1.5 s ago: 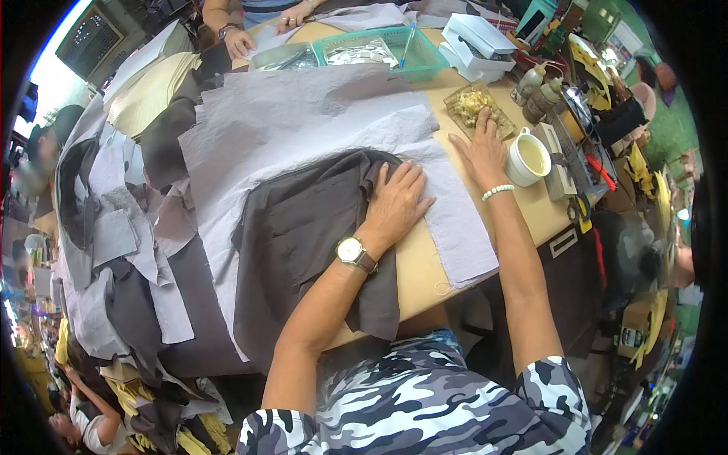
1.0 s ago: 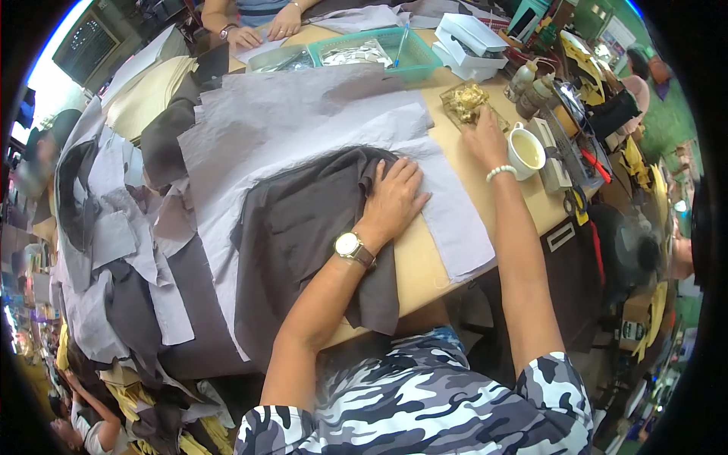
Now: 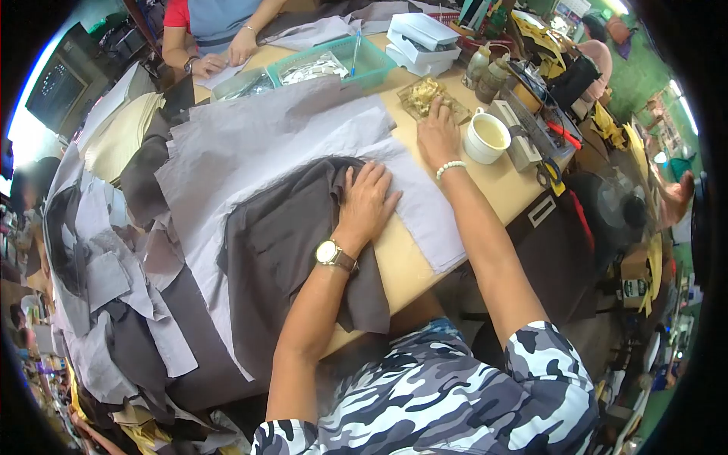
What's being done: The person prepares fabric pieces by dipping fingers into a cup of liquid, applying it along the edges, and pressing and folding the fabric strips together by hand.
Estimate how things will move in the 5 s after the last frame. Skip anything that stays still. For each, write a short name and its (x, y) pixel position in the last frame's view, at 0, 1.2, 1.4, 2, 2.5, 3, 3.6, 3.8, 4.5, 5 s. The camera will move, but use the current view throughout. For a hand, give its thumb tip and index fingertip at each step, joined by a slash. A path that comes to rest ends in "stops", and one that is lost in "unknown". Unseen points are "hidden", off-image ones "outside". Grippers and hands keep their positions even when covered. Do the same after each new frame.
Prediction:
left hand: (399, 195)/(388, 174) (396, 197)/(381, 162) (394, 195)/(371, 151) (360, 172)/(367, 153) (365, 177)/(363, 165) (354, 170)/(353, 167) stops
right hand: (423, 123)/(439, 97) (522, 144)/(510, 126) (515, 152)/(501, 135) (520, 157)/(508, 146) (405, 181)/(383, 176) (397, 179)/(372, 172) (389, 179)/(375, 176) (389, 180)/(376, 181) (399, 188)/(384, 181) (396, 185)/(381, 184)

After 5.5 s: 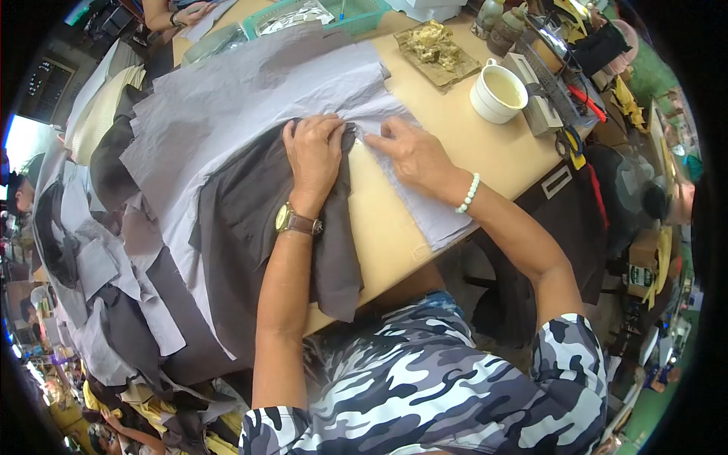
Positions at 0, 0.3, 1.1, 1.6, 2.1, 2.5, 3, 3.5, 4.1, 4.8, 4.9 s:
light gray fabric piece: (256, 105) (254, 105) (254, 113) (247, 117) (248, 115) (249, 114) stops
right hand: (392, 152)/(374, 141) (436, 190)/(419, 192) (534, 110)/(523, 107) (404, 145)/(379, 151) (431, 192)/(409, 198) (412, 171)/(387, 174) (528, 104)/(511, 85) (542, 115)/(528, 101) (424, 173)/(398, 175) (423, 191)/(401, 190) (418, 182)/(394, 182)

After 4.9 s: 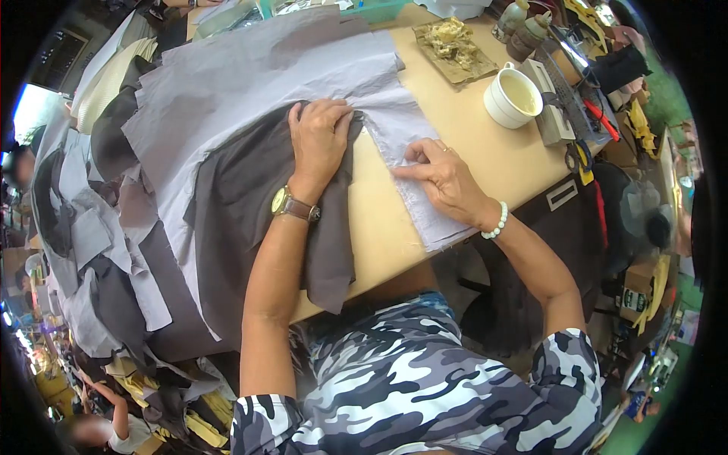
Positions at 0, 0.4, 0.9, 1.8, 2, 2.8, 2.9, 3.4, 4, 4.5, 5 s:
dark gray fabric piece: (255, 191) (256, 190) (254, 188) (260, 192) (263, 194) (304, 196) (327, 178) (349, 201) (360, 189) (365, 181) (356, 178)
light gray fabric piece: (262, 89) (262, 89) (261, 88) (263, 91) (255, 95) (221, 143) (230, 139) (236, 152) (253, 143) (230, 170) (226, 153)
left hand: (348, 115)/(348, 111) (348, 116)/(348, 110) (348, 115)/(348, 110) (351, 115)/(350, 110) (353, 114)/(351, 112) (295, 260)/(288, 233) (325, 240)/(321, 212) (227, 245)/(197, 237) (233, 210)/(242, 188) (250, 258)/(227, 244) (206, 247)/(202, 241)
right hand: (425, 178)/(400, 175) (448, 231)/(426, 228) (448, 254)/(433, 238) (454, 270)/(438, 255) (464, 257)/(460, 259) (450, 119)/(437, 75) (467, 99)/(452, 56) (267, 252)/(235, 214) (277, 276)/(230, 266) (296, 242)/(260, 198) (268, 223)/(229, 181)

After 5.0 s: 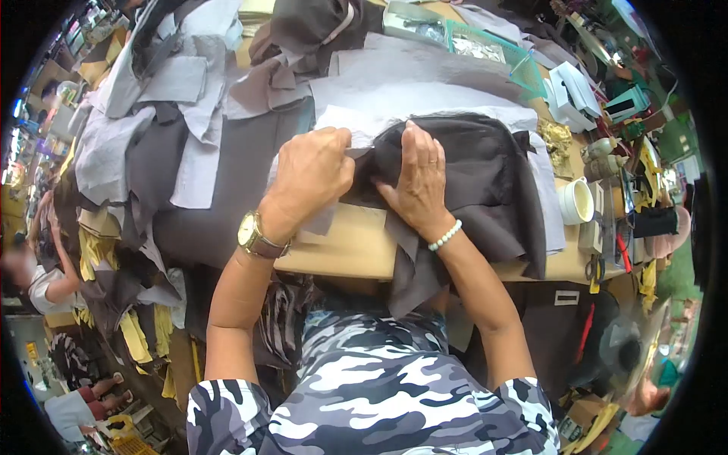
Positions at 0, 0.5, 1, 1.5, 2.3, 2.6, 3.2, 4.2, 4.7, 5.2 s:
dark gray fabric piece: (461, 191) (455, 181) (463, 186) (466, 186) (468, 160) (475, 166) stops
light gray fabric piece: (404, 107) (397, 96) (392, 103) (395, 107) (389, 110) (382, 104) stops
left hand: (340, 158)/(338, 151) (352, 171)/(353, 163) (368, 219)/(378, 202) (384, 194)/(388, 160) (375, 213)/(396, 172) (367, 213)/(385, 175) (367, 212)/(396, 168) (372, 206)/(377, 134) stops
right hand: (380, 180)/(406, 126) (379, 159)/(410, 101) (404, 119)/(404, 85) (417, 194)/(436, 137) (528, 176)/(552, 141) (596, 234)/(594, 209) (594, 232)/(592, 218) (414, 182)/(394, 154) (408, 188)/(385, 167) (400, 188)/(385, 169)

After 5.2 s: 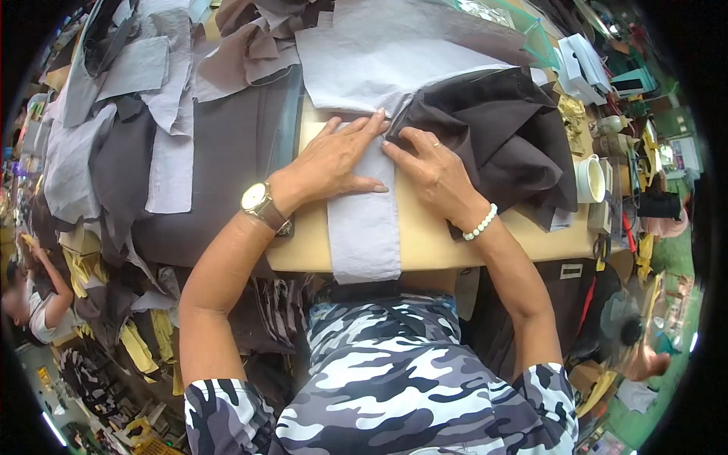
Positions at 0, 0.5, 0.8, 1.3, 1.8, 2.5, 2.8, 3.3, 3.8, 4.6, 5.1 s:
right hand: (410, 169)/(393, 147) (407, 166)/(395, 151) (418, 163)/(397, 151) (410, 169)/(391, 153) (413, 174)/(397, 157) (404, 178)/(395, 156) (420, 238)/(407, 227) (603, 213)/(601, 190) (609, 218)/(606, 199) (418, 166)/(388, 155) (405, 160)/(381, 150)

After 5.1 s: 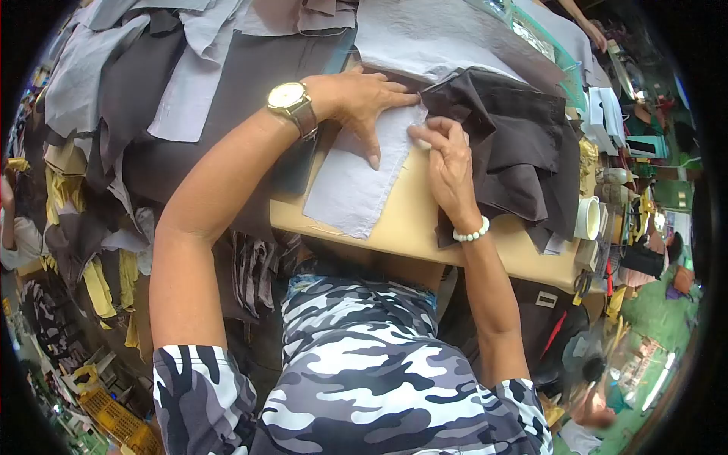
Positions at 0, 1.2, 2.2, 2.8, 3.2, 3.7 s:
left hand: (363, 166)/(412, 95) (359, 165)/(411, 94) (358, 164)/(412, 93) (359, 163)/(414, 94) (363, 164)/(411, 92) (396, 126)/(383, 68)
right hand: (433, 149)/(413, 132) (417, 191)/(397, 171) (397, 222)/(386, 196) (369, 267)/(364, 242) (373, 268)/(361, 236) (555, 197)/(572, 167)

